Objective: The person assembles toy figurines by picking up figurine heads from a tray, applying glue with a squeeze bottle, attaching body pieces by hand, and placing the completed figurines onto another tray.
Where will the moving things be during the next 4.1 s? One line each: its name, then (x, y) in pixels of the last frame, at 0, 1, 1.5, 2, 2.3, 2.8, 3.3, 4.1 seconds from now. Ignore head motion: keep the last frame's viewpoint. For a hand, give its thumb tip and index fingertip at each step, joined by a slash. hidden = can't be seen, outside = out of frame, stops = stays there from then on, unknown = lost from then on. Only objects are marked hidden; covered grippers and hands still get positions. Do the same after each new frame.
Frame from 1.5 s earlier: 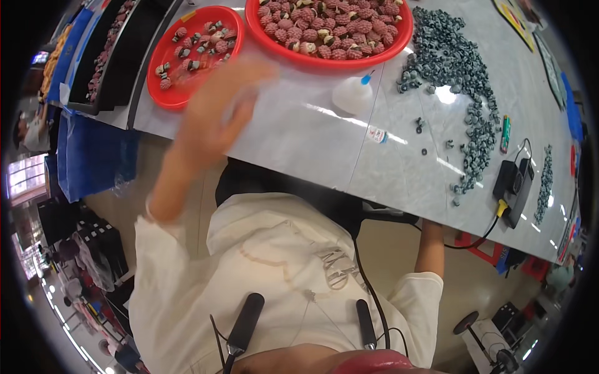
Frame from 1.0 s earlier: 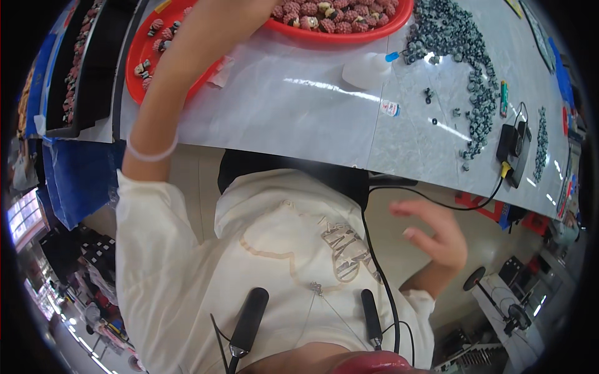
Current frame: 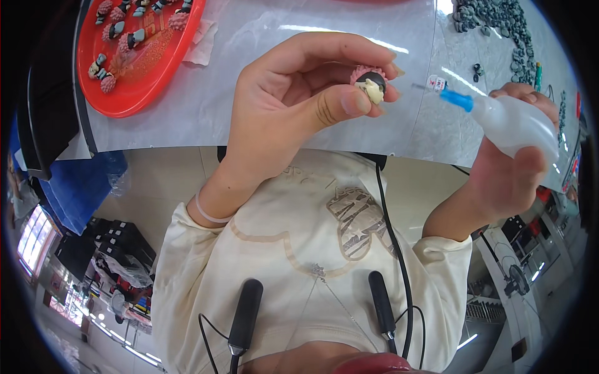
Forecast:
white glue bottle with blue nozzle: (513, 124) (523, 162) (444, 38) stops
pink-capped figurine head: (369, 84) (369, 83) (366, 84) (370, 88) (379, 99) (397, 100) (404, 113) (346, 86)
gray-blue figurine body: (477, 69) (477, 69) (478, 72) (479, 74) (492, 93) (446, 117) (429, 120) (361, 96)
left hand: (375, 105)/(371, 54) (375, 100)/(372, 54) (369, 94)/(364, 56) (374, 101)/(370, 59) (382, 110)/(378, 68) (390, 106)/(387, 62) (406, 130)/(398, 74) (380, 124)/(381, 64)
right hand: (533, 160)/(523, 85) (525, 191)/(539, 128) (442, 53)/(468, 29) (484, 79)/(488, 64) (499, 102)/(500, 81) (447, 127)/(468, 91) (427, 135)/(452, 114) (413, 161)/(432, 111)

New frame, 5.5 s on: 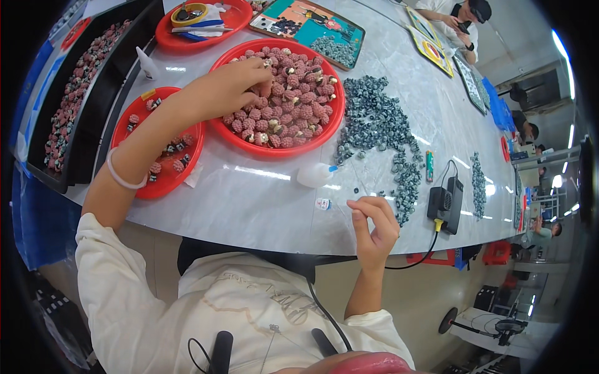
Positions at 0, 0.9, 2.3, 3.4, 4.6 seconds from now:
white glue bottle with blue nozzle: (314, 175) (331, 191) (340, 226) (313, 178) (313, 178)
left hand: (257, 102)/(259, 95) (276, 215)/(281, 204) (274, 212)/(281, 195) unknown
right hand: (355, 210)/(354, 204) (339, 193)/(334, 173) (334, 247)/(350, 207) (356, 162)/(351, 149) (301, 222)/(315, 203)

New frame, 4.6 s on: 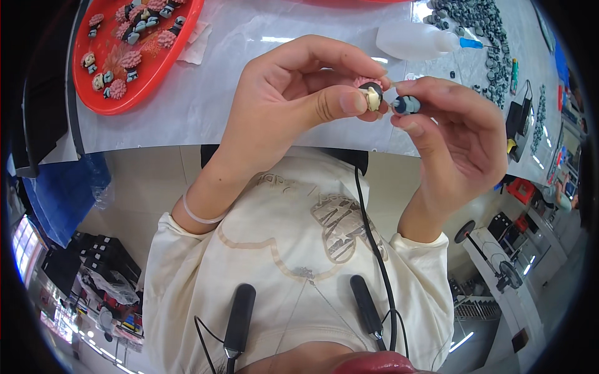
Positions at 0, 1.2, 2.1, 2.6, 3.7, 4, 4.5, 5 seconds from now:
gray-blue figurine body: (406, 105) (392, 94) hidden hidden hidden hidden hidden hidden
left hand: (368, 98)/(367, 65) (373, 98)/(368, 69) (144, 24)/outside (145, 34)/outside unknown
right hand: (405, 114)/(438, 87) (392, 98)/(406, 85) (413, 106)/(412, 91) (429, 106)/(431, 96) (449, 103)/(452, 90) (442, 48)/(443, 24) (422, 30)/(427, 15) (424, 30)/(428, 15)

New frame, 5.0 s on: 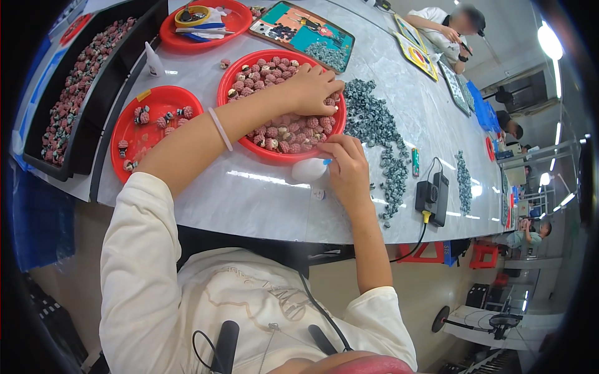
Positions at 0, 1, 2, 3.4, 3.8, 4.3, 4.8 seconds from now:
left hand: (333, 108)/(337, 90) (331, 108)/(330, 94) (307, 106)/(311, 89) (290, 121)/(299, 108) (296, 122)/(301, 100) (318, 138)/(324, 128) (295, 129)/(308, 101)

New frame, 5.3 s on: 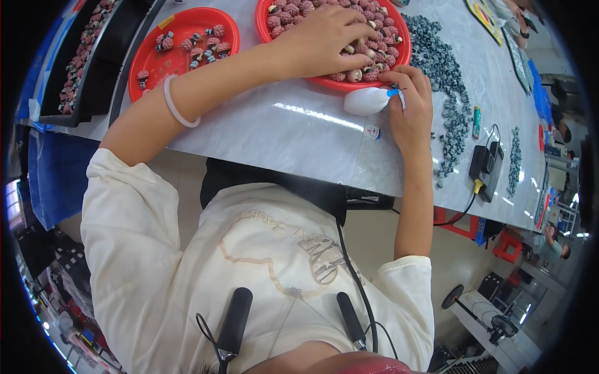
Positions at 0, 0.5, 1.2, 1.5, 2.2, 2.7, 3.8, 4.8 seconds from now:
left hand: (367, 55)/(371, 32) (356, 21)/(370, 10) (369, 67)/(376, 41) (354, 60)/(363, 36) (357, 62)/(375, 48) (345, 55)/(357, 36) (357, 53)/(376, 33) outside
right hand: (388, 89)/(388, 78) (392, 86)/(392, 75) (398, 95)/(393, 78) (397, 97)/(391, 80) (396, 93)/(391, 78) (390, 92)/(390, 80) stops

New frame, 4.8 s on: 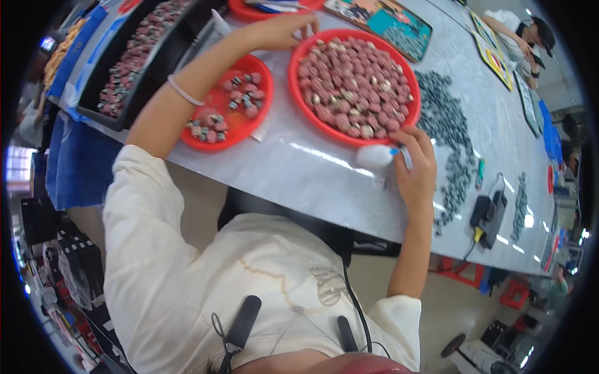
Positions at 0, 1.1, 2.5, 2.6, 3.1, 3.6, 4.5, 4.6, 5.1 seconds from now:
green lighter: (480, 173) (480, 173) (480, 173) (480, 173) (497, 165) (424, 167) stops
left hand: (307, 45)/(316, 34) outside outside outside (219, 122)/(228, 89) (230, 119)/(232, 87) (230, 121)/(226, 104) (229, 122)/(226, 103) (223, 120)/(221, 107)
right hand: (396, 147)/(400, 137) (395, 153)/(400, 141) (494, 175)/(496, 169) (493, 171)/(496, 169) (497, 159)/(498, 157) (435, 146)/(420, 166) stops

